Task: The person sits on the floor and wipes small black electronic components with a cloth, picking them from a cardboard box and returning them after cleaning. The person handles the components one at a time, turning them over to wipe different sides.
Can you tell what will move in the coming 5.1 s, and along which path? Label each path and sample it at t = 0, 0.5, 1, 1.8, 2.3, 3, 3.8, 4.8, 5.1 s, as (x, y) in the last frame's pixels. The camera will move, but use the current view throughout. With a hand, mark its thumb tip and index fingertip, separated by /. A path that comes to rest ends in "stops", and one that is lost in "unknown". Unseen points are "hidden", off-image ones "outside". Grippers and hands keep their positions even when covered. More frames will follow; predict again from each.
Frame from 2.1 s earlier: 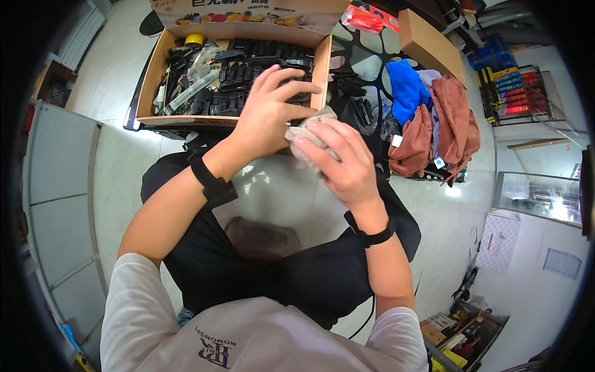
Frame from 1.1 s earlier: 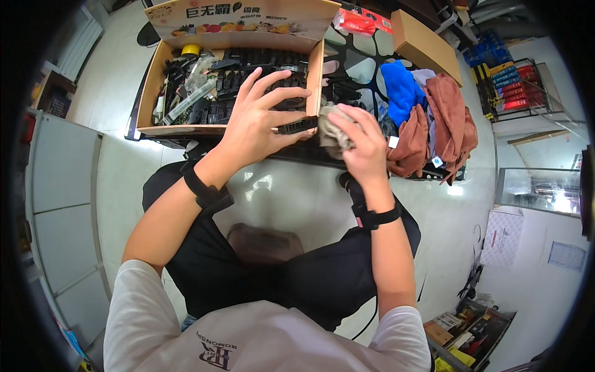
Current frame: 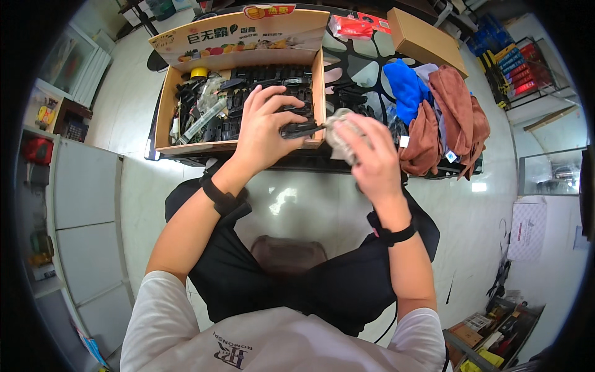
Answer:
beige wiping cloth: (340, 136) (311, 147) (334, 139) (328, 158) (336, 139) (330, 139) (327, 164) (320, 158) (323, 167)
small black plastic component: (302, 130) (300, 133) (297, 136) (308, 136) (304, 136) (301, 135) (312, 143) (291, 145) (314, 138)
left hand: (299, 135)/(301, 120) (304, 143)/(308, 126) (301, 139)/(305, 122) (305, 148)/(309, 127) (305, 144)/(310, 126) (300, 141)/(310, 127) (312, 156)/(318, 130) (301, 148)/(307, 132) (309, 150)/(309, 129)
right hand: (349, 150)/(334, 126) (319, 158)/(304, 143) (343, 146)/(327, 130) (341, 159)/(326, 144) (343, 147)/(329, 130) (333, 151)/(321, 135) (333, 166)/(322, 156) (334, 158)/(321, 141) (332, 163)/(320, 143)

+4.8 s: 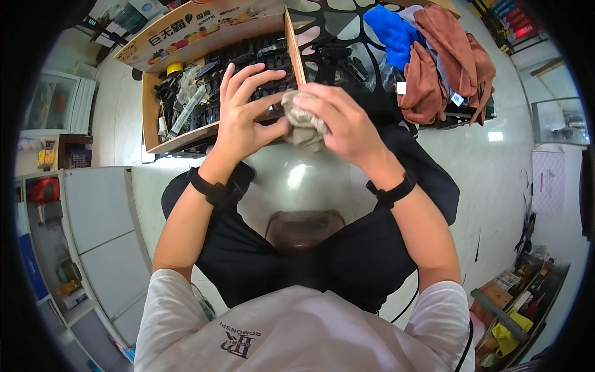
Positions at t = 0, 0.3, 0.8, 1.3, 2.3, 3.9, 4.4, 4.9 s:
beige wiping cloth: (303, 120) (311, 130) (321, 123) (327, 125) (315, 136) (310, 137) (323, 116) (362, 106)
small black plastic component: (271, 113) (294, 101) (280, 96) (291, 103) (290, 112) (292, 121) (257, 88) (273, 90)
left hand: (284, 115)/(285, 96) (292, 115)/(286, 92) (278, 104)/(269, 87) (278, 112)/(279, 98) (295, 132)/(299, 100) (286, 131)/(289, 115) (264, 99)/(264, 84) (277, 99)/(277, 86)
right hand: (320, 118)/(298, 101) (322, 124)/(301, 105) (339, 120)/(308, 101) (344, 120)/(316, 101) (325, 128)/(305, 110) (320, 137)/(304, 133) (335, 115)/(313, 101) (376, 107)/(354, 85)

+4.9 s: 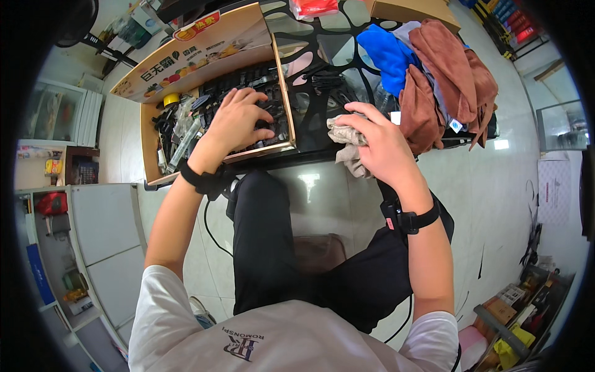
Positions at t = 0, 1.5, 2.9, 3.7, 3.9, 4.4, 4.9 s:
beige wiping cloth: (350, 144) (350, 135) (306, 108) (258, 113) (244, 126) (266, 123) (282, 100)
small black plastic component: hidden (340, 94) (277, 122) (241, 115) (243, 117) (249, 122) (253, 100)
left hand: (268, 135)/(268, 120) (328, 101)/(335, 93) (278, 136)/(273, 112) (242, 122)/(243, 102) (240, 128)/(242, 108) (243, 131)/(244, 112) (245, 110)/(243, 89)
right hand: (365, 144)/(341, 122) (360, 136)/(354, 124) (298, 134)/(295, 129) (267, 123)/(244, 114) (254, 135)/(233, 129) (275, 131)/(255, 124) (283, 112)/(267, 99)

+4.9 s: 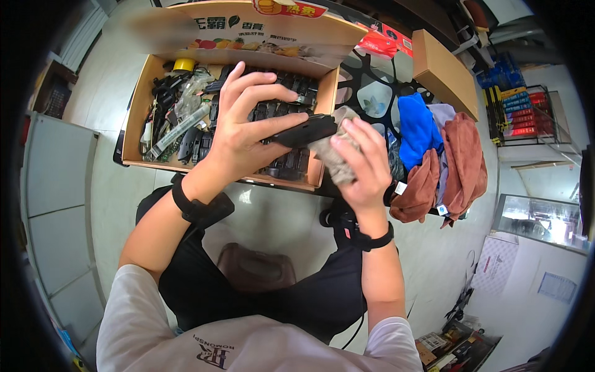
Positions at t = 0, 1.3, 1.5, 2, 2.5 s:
beige wiping cloth: (335, 149) (348, 149) (307, 165) (329, 151) (318, 151)
small black plastic component: (303, 131) (288, 121) (290, 151) (299, 144) (290, 151)
left hand: (284, 133)/(302, 115) (293, 131)/(301, 112) (293, 144)/(306, 130) (284, 139)/(308, 129) (277, 144)/(299, 133)
right hand: (325, 158)/(324, 142) (330, 162)/(338, 143) (304, 179)/(290, 170) (323, 161)/(321, 142) (324, 163)/(315, 147)

